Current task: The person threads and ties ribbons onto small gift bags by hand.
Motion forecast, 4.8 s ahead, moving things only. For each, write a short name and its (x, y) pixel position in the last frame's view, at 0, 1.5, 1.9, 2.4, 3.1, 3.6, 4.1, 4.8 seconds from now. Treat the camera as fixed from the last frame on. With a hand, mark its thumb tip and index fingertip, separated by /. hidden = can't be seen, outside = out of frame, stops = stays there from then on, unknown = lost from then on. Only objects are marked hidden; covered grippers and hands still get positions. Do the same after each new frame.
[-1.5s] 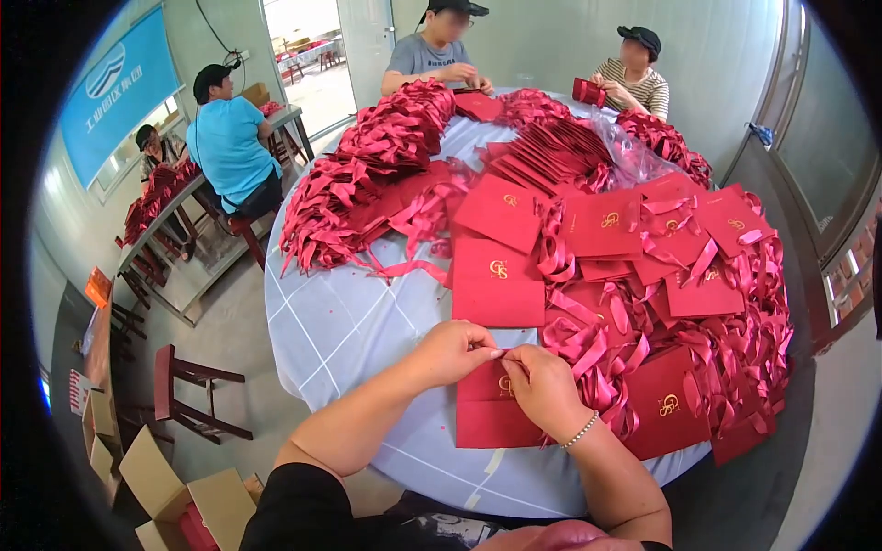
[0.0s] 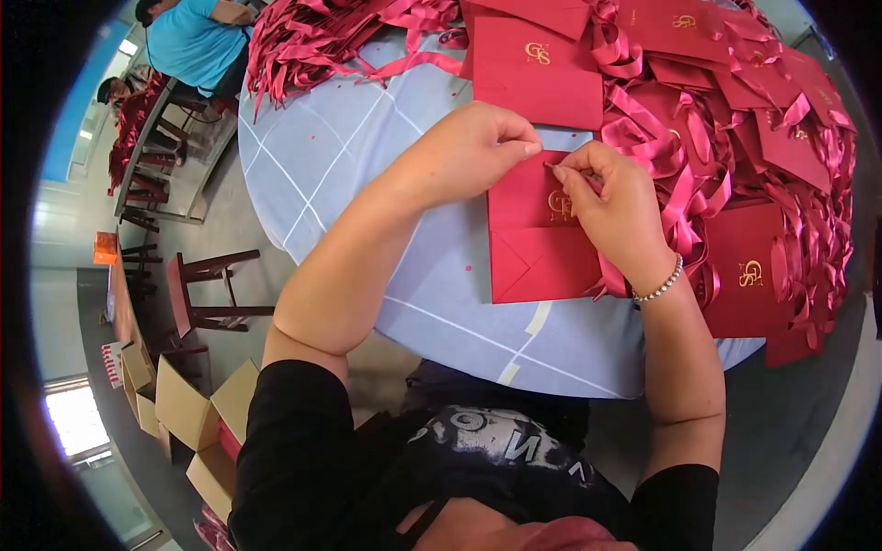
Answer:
red gift bag with gold logo: (546, 231) (542, 264) (550, 254) (575, 308) (553, 294) (549, 302) (527, 279) (489, 256)
pink satin ribbon: (608, 277) (600, 292) (623, 282) (618, 297) (594, 272) (596, 282) (562, 239) (597, 197)
left hand: (532, 150)/(530, 158) (515, 188)/(522, 190) (542, 204)/(542, 185) (560, 272)/(569, 254) (540, 250)/(550, 232) (531, 253)/(542, 231) (501, 228)/(524, 197) (448, 199)/(455, 181)
right hand: (557, 175)/(562, 178) (531, 206)/(548, 209) (553, 209)/(569, 175) (589, 243)/(572, 228) (568, 236)/(554, 217) (550, 237)/(548, 223) (592, 160)/(604, 139) (633, 204)/(627, 193)

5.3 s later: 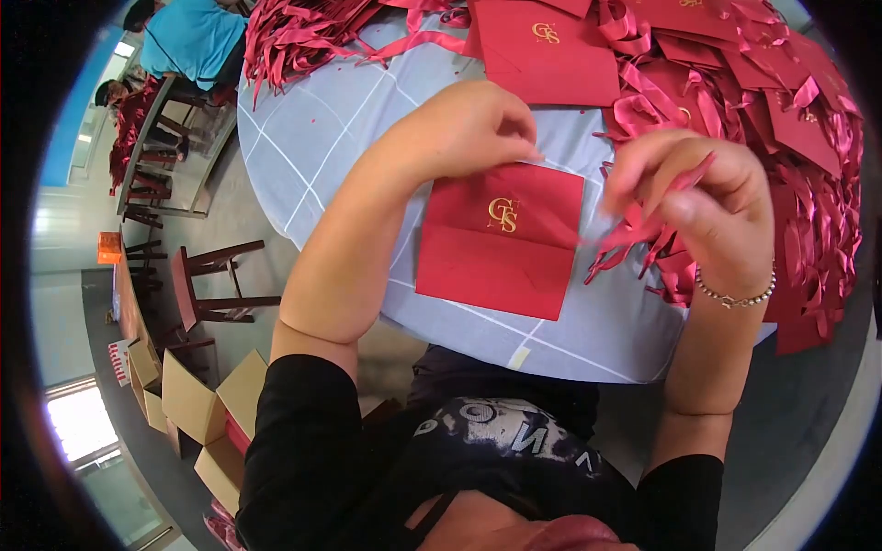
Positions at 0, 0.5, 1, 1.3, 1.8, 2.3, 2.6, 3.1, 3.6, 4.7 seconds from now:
red gift bag with gold logo: (500, 236) (491, 227) (503, 201) (516, 212) (530, 226) (534, 245) (537, 246) (528, 225) (538, 278) (528, 267)
pink satin ribbon: (634, 225) (553, 245) (545, 215) (545, 220) (553, 241) (580, 253) (579, 253) (550, 229) (590, 323) (554, 259)
left hand: (522, 159)/(520, 139) (506, 166)/(503, 145) (513, 135)/(500, 121) (523, 144)/(514, 125) (543, 164)/(543, 147) (545, 184)/(555, 172) (547, 180)/(557, 169) (539, 162)/(543, 143) (558, 252)/(568, 235) (552, 209)/(554, 201)
right hand: (658, 189)/(647, 192) (564, 154)/(547, 157) (554, 151)/(554, 156) (558, 152)/(563, 152) (581, 166)/(586, 173) (594, 189)/(590, 192) (588, 173)/(589, 174) (574, 173)/(585, 159) (590, 232)/(596, 237) (575, 123)/(576, 157)

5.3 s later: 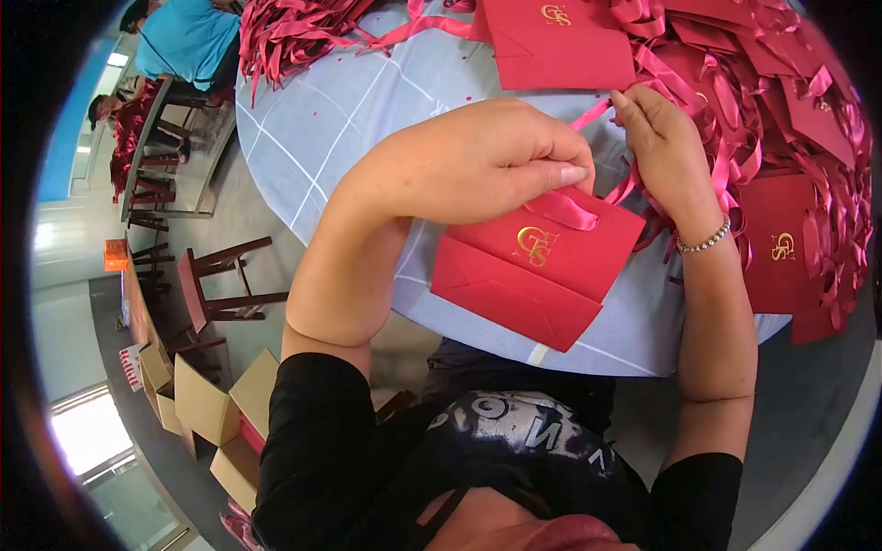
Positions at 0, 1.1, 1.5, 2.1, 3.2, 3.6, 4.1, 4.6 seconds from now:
red gift bag with gold logo: (535, 263) (370, 130) (469, 204) (543, 286) (590, 220) (595, 231) (618, 228) (621, 233)
pink satin ribbon: (565, 211) (523, 24) (552, 131) (600, 249) (480, 234) (476, 231) (501, 189) (527, 147)
pink satin ribbon: hidden (662, 207) (666, 206) (656, 217) (681, 267) (683, 284) (696, 290) (706, 276)
left hand: (572, 179)/(571, 186) outside/(524, 11) outside/(553, 49) (557, 294)/(620, 235) (558, 186)/(536, 148) (572, 173)/(584, 148) (554, 190)/(593, 145) (515, 182)/(585, 152)
right hand: (612, 96)/(617, 118) (710, 64)/(669, 64) (645, 111)/(640, 97) (641, 98)/(645, 95) (604, 145)/(613, 112) (597, 165)/(586, 105) (629, 151)/(644, 131) (633, 155)/(646, 145)

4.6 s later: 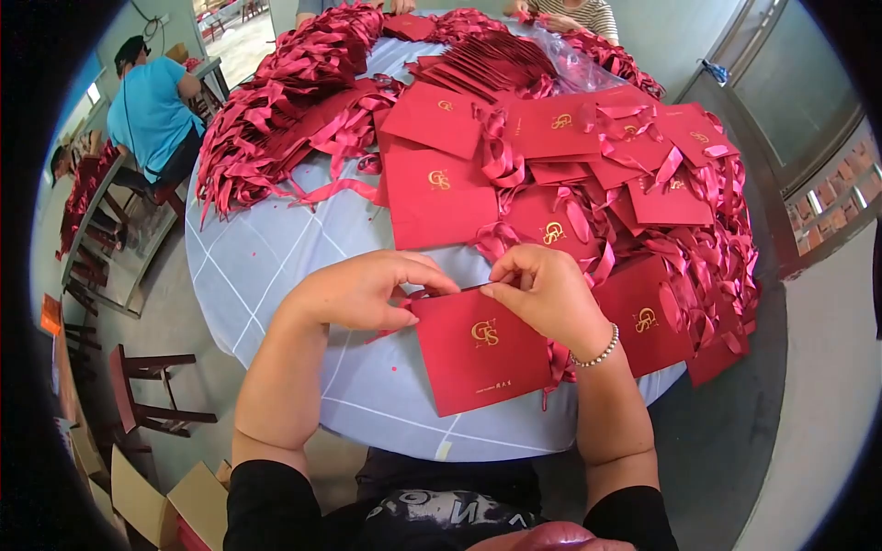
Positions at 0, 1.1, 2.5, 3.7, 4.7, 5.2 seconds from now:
red gift bag with gold logo: (484, 349) (485, 366) (479, 349) (458, 348) (464, 330) (461, 338)
pink satin ribbon: (411, 298) (380, 348) hidden hidden hidden hidden
pink satin ribbon: (557, 364) (559, 372) (557, 372) (536, 400) (530, 385) (534, 397)
left hand: (404, 323)/(451, 296) (398, 326)/(433, 316) (433, 316)/(437, 297) (443, 311)/(446, 280) (428, 307)/(445, 277) (433, 310)/(450, 286)
right hand: (487, 292)/(498, 282) (480, 308)/(492, 300) (485, 291)/(497, 282) (458, 292)/(461, 293) (458, 286)/(457, 282) (455, 294)/(459, 294)

